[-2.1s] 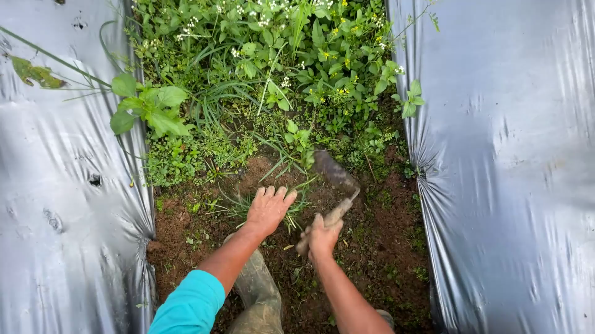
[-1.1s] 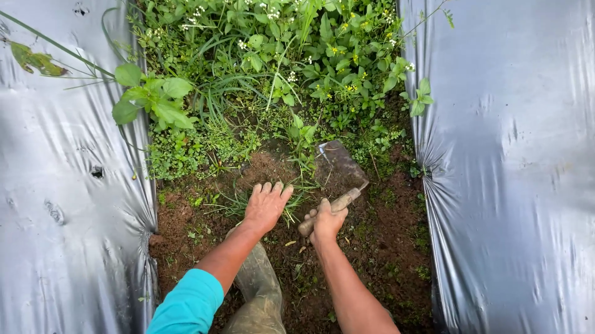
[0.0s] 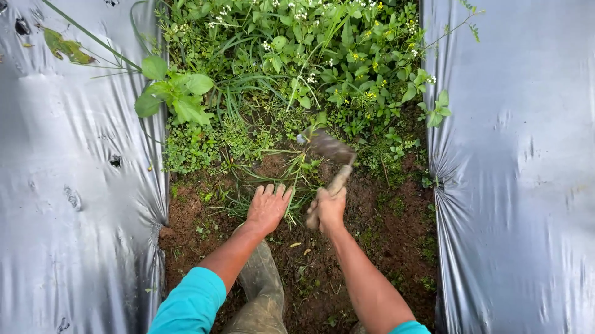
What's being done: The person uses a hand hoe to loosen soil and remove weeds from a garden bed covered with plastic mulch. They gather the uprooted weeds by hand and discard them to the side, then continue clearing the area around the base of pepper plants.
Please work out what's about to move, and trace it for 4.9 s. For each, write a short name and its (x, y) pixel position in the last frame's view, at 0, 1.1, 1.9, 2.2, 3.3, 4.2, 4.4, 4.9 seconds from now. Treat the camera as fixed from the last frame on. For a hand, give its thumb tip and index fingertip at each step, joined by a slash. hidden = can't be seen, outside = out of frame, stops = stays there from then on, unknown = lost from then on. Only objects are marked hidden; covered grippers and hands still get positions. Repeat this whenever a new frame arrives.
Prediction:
hand hoe with wooden handle: (345, 172) (328, 181) (369, 194) (365, 202) (369, 225) (326, 233) (356, 227) (375, 217)
bunch of uprooted grassy weeds: (270, 195) (276, 192) (274, 205) (278, 208) (292, 223) (293, 210) (274, 205) (277, 202)
left hand: (275, 209)/(290, 193) (275, 211)/(290, 193) (278, 222)/(299, 213) (281, 222)/(298, 215) (279, 239)/(310, 229) (293, 225)/(316, 212) (279, 219)/(287, 203) (283, 221)/(283, 195)
right hand: (320, 188)/(331, 186) (321, 208)/(325, 200) (343, 210)/(352, 208) (340, 219)/(348, 215) (343, 242)/(351, 240) (307, 259)/(317, 255) (330, 246)/(339, 241) (334, 219)/(335, 199)

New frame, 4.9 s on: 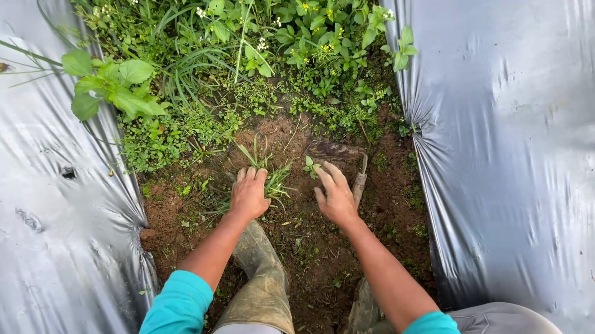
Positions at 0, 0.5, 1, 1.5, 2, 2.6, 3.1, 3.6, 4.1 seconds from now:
bunch of uprooted grassy weeds: (259, 183) (262, 181) (235, 181) (281, 202) (281, 210) (440, 192) outside outside outside
left hand: (270, 200)/(265, 174) (278, 202)/(263, 176) (249, 166)/(213, 171) (296, 210)/(266, 194) (293, 198)/(262, 196) (483, 219)/(455, 174) outside outside outside
right hand: (318, 190)/(316, 169) (289, 268)/(275, 246) (262, 170)/(257, 151) (298, 221)/(294, 210) (285, 204)/(289, 192) (448, 222)/(462, 191) outside outside outside

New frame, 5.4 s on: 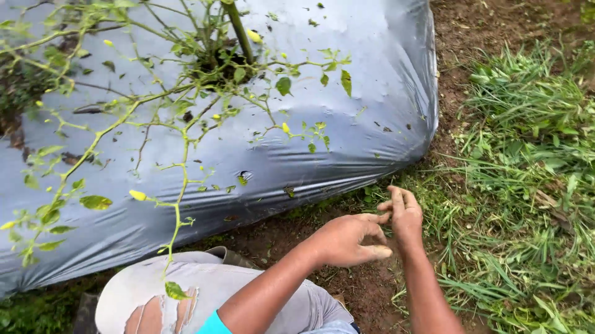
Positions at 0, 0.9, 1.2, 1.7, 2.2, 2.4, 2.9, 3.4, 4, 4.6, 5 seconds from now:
hand hoe with wooden handle: (104, 294) (104, 294) (104, 294) (104, 291) (114, 287) (105, 302) outside outside outside outside outside
left hand: (391, 254)/(387, 245) outside outside outside outside outside outside outside outside outside outside
right hand: (396, 187)/(389, 187) outside outside (118, 317)/(120, 290) (120, 316)/(130, 292) (112, 328)/(113, 326) outside outside outside outside outside

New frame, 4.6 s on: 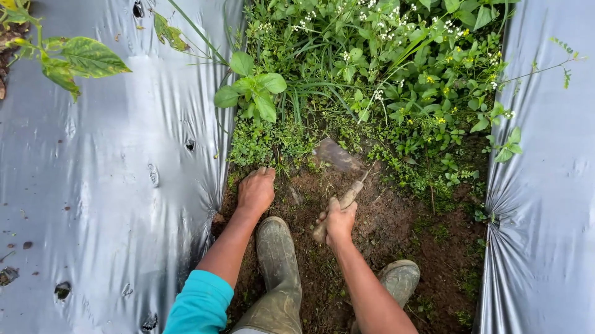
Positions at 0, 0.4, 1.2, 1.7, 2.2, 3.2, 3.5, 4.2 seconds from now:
hand hoe with wooden handle: (357, 186) (351, 179) (357, 177) (365, 181) (344, 200) (353, 184) (342, 182) (328, 179)
left hand: (268, 182)/(271, 175) (269, 182)/(272, 175) (270, 181)/(270, 175) (270, 181)/(271, 178) (274, 179)/(274, 173) (273, 193)/(275, 183) stops
right hand: (335, 199)/(340, 202) (330, 193)/(336, 196) (341, 197)/(346, 199) (343, 195)/(348, 197) (329, 221)/(335, 223) (332, 203)/(335, 205) (325, 211)/(329, 211) (311, 210)/(317, 208)

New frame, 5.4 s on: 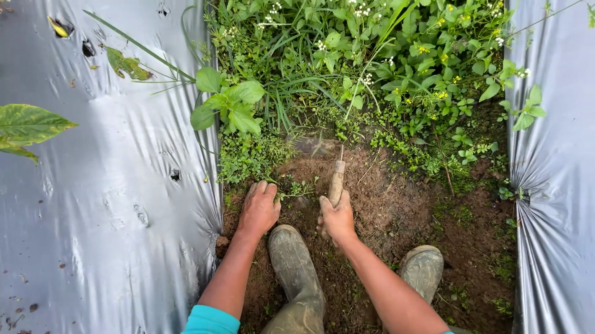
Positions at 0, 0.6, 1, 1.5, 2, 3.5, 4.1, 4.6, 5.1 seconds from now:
hand hoe with wooden handle: (339, 167) (334, 161) (326, 167) (328, 182) (340, 200) (410, 184) (389, 173) (403, 167) (397, 180)
left hand: (278, 202)/(275, 191) (277, 202)/(274, 192) (276, 203)/(273, 194) (276, 205)/(274, 194) (280, 204)/(277, 187) (303, 181)/(308, 178) (304, 186)/(310, 185) (308, 192)/(314, 191) (305, 192)/(312, 188)
right hand: (323, 200)/(330, 197) (313, 193)/(319, 191) (310, 200)/(316, 198) (316, 219)/(323, 215) (332, 234)/(337, 234) (373, 192)/(386, 198) (362, 198)/(369, 199) (373, 189)/(379, 190) (371, 203)/(378, 205)

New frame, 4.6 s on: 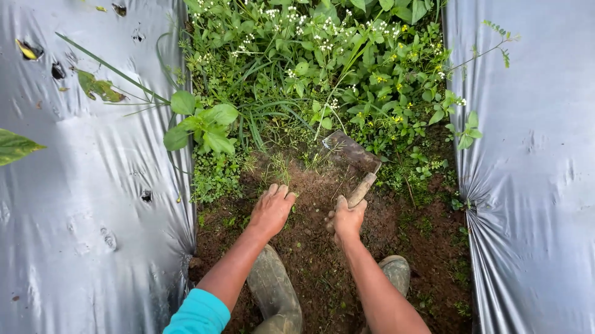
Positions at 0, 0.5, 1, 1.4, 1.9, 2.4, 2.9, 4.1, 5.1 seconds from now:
hand hoe with wooden handle: (369, 179) (364, 191) (364, 181) (343, 181) (357, 175) (345, 162) (324, 165) (361, 148) (331, 153)
left hand: (281, 205)/(288, 203) (278, 204)/(285, 200) (272, 206)/(282, 200) (276, 214)/(280, 200) (264, 206)/(273, 199) (264, 203)/(268, 193) (264, 202)/(268, 192) (270, 193)/(272, 181) (269, 193)/(271, 180)
right hand: (342, 200)/(348, 201) (342, 213)/(348, 215) (335, 201)/(341, 204) (329, 211)/(334, 212) (334, 192)/(338, 194) (321, 185)/(328, 187) (311, 195)/(318, 194) (335, 170)/(341, 174) (310, 181)/(318, 180)

